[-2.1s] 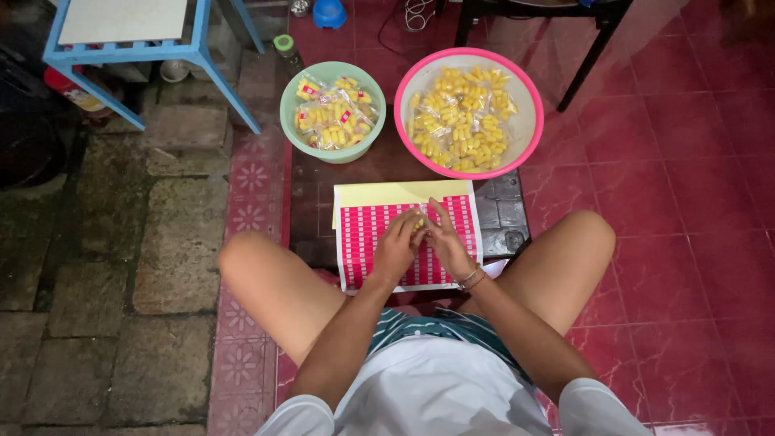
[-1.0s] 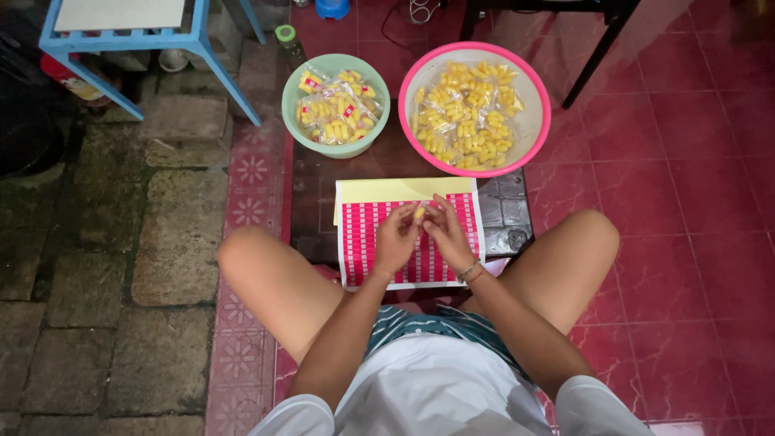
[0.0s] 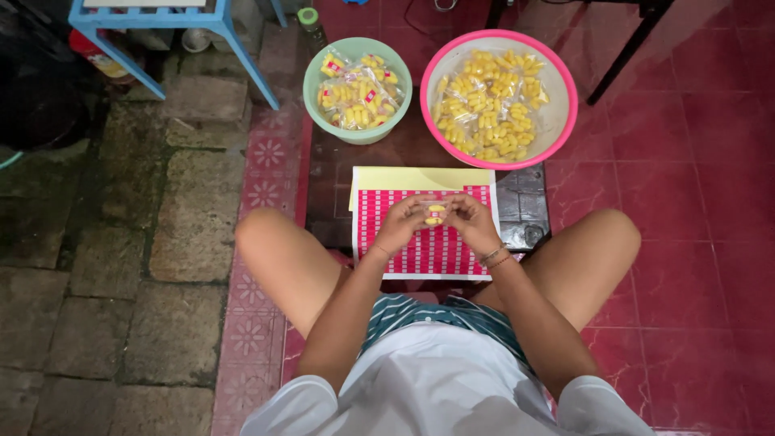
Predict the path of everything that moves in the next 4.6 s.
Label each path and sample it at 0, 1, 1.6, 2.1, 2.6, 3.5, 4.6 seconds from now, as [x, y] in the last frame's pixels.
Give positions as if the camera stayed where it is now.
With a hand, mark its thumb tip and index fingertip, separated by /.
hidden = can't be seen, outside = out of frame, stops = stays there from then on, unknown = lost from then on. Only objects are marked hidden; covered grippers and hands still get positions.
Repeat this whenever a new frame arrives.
clear packet of yellow snacks: [435, 214] [349, 64] [351, 79] stops
left hand: [429, 211]/[433, 194] [335, 60]/[336, 46] [417, 215]/[405, 188] [453, 231]/[444, 196] [457, 225]/[449, 190] [455, 213]/[450, 193] [454, 223]/[446, 190]
right hand: [440, 213]/[443, 196] [457, 209]/[455, 200] [487, 146]/[485, 143] [482, 154]/[487, 137] [494, 144]/[498, 133] [494, 140]/[500, 132] [475, 206]/[465, 195]

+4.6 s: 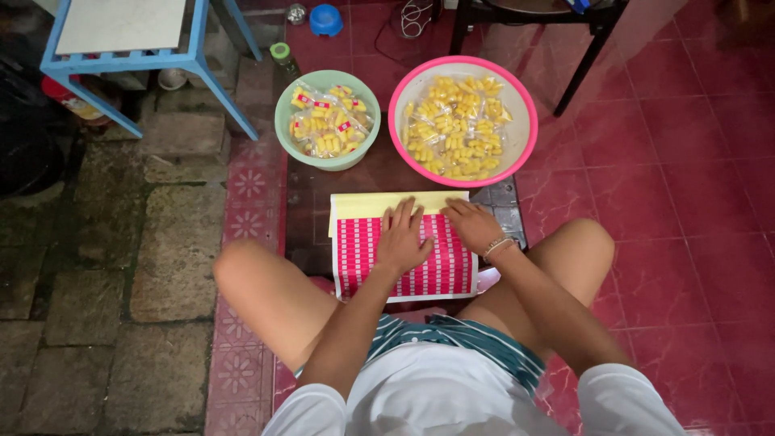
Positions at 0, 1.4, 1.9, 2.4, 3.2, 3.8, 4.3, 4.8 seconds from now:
clear packet of yellow snacks: hidden hidden hidden hidden [412, 121] [398, 214] [407, 218] [411, 218]
small red label sticker: hidden [451, 214] [459, 212] [455, 211] [454, 211] [439, 221] [410, 226] [417, 224]
left hand: [433, 240]/[422, 209] [433, 238]/[422, 209] [434, 237]/[424, 209] [438, 196]/[438, 185] [411, 131]/[400, 116] [386, 217]/[384, 209] [398, 218]/[400, 205] [405, 220]/[405, 205]
right hand: [452, 222]/[442, 211] [449, 218]/[445, 211] [452, 217]/[451, 202] [449, 222]/[452, 208] [447, 217]/[452, 207] [438, 223]/[436, 212] [412, 226]/[406, 220] [416, 223]/[420, 210]

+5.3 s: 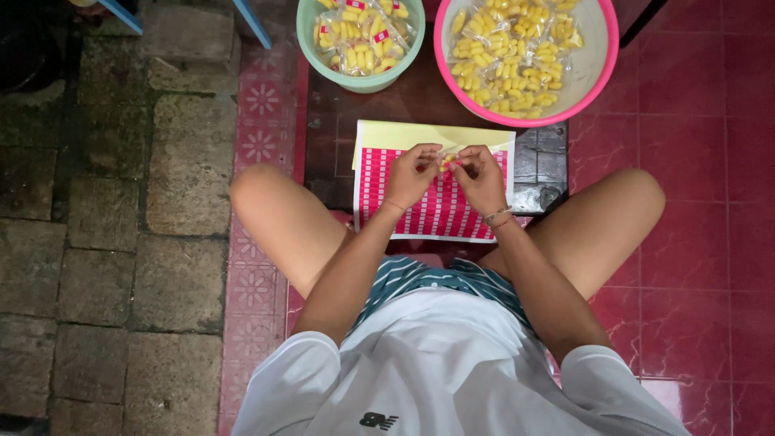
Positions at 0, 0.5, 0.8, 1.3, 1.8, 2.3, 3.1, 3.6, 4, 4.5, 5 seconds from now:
left hand: [438, 163]/[441, 146] [440, 165]/[442, 148] [440, 165]/[443, 149] [443, 167]/[445, 150] [444, 167]/[445, 152] [445, 172]/[445, 151] [446, 166]/[444, 146] [442, 168]/[448, 146] [443, 172]/[449, 151] [448, 176]/[454, 156] [449, 177]/[456, 157]
right hand: [450, 165]/[460, 152] [450, 164]/[460, 152] [451, 165]/[461, 152] [451, 167]/[463, 150] [450, 167]/[463, 151] [451, 168]/[463, 153] [453, 182]/[454, 151] [441, 190]/[462, 142] [444, 192]/[465, 146] [451, 195]/[470, 151] [455, 193]/[473, 149]

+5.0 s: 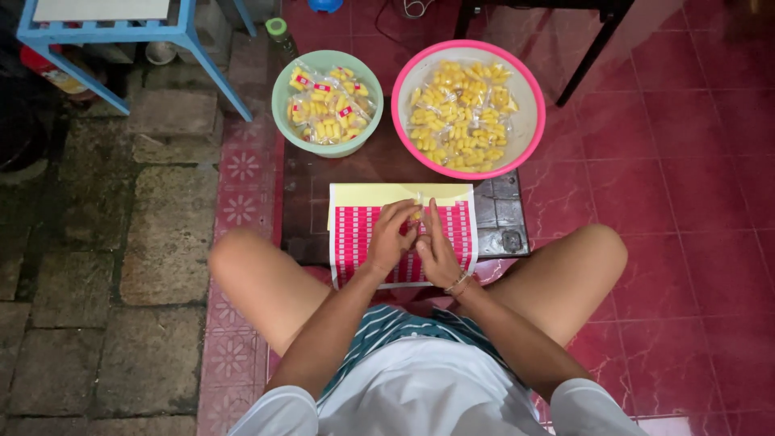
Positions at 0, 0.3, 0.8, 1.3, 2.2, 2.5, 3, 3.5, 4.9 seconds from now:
right hand: [421, 241]/[434, 201] [421, 240]/[433, 198] [420, 241]/[434, 200] [425, 238]/[440, 198] [423, 235]/[438, 195] [424, 233]/[438, 193] [434, 217]/[438, 189] [424, 219]/[426, 211] [424, 217]/[424, 212]

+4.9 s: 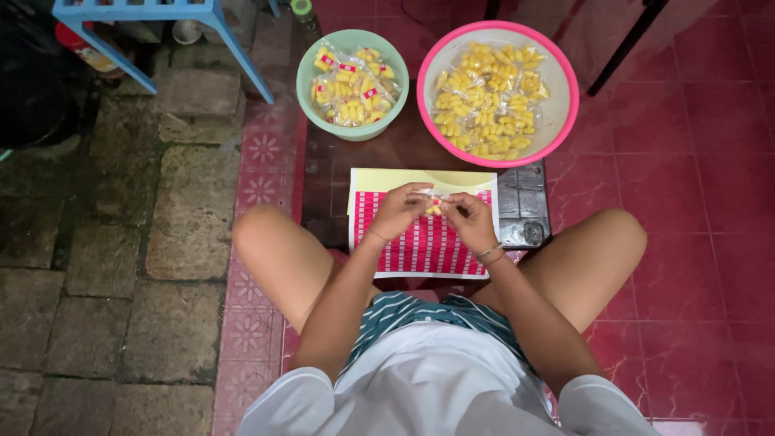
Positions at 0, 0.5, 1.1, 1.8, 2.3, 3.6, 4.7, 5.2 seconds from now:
clear packet of yellow snacks: [434, 206] [346, 54] hidden hidden hidden hidden hidden hidden
clear packet of yellow snacks: hidden hidden hidden hidden [474, 84] [427, 214] [425, 195] [426, 196]
left hand: [430, 202]/[431, 185] [345, 59]/[340, 31] [337, 27]/[332, 3] [457, 118]/[461, 112] [460, 96]/[478, 80] [415, 206]/[417, 198] [427, 224]/[428, 197] [429, 224]/[429, 196]
right hand: [443, 203]/[443, 198] [438, 210]/[446, 182] [435, 212]/[444, 183] [436, 213]/[446, 182] [437, 212]/[446, 183] [464, 205]/[460, 189] [477, 198]/[473, 192] [478, 199]/[477, 192]

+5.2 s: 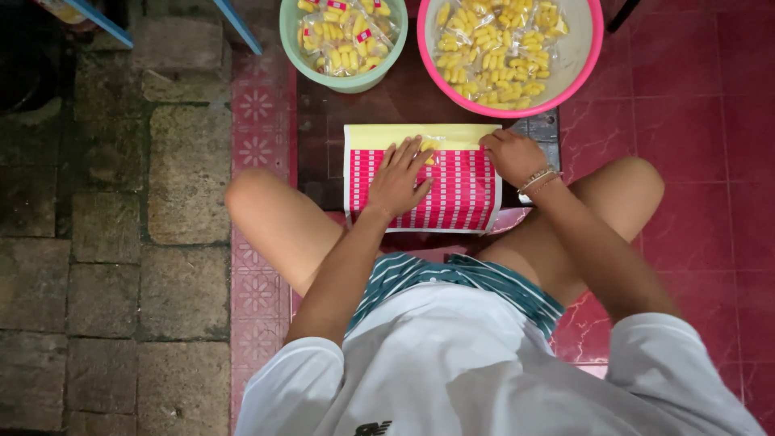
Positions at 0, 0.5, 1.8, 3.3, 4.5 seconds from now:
clear packet of yellow snacks: [430, 150] [432, 151] [440, 159] stops
small red label sticker: [486, 150] [486, 152] [447, 163] stops
left hand: [434, 181]/[433, 151] [435, 181]/[437, 152] [444, 176]/[446, 141] [443, 178]/[449, 145] [443, 178]/[451, 146]
right hand: [486, 152]/[485, 145] [488, 154]/[487, 150] [448, 164]/[444, 151] [446, 169]/[457, 153] [445, 169]/[456, 153]

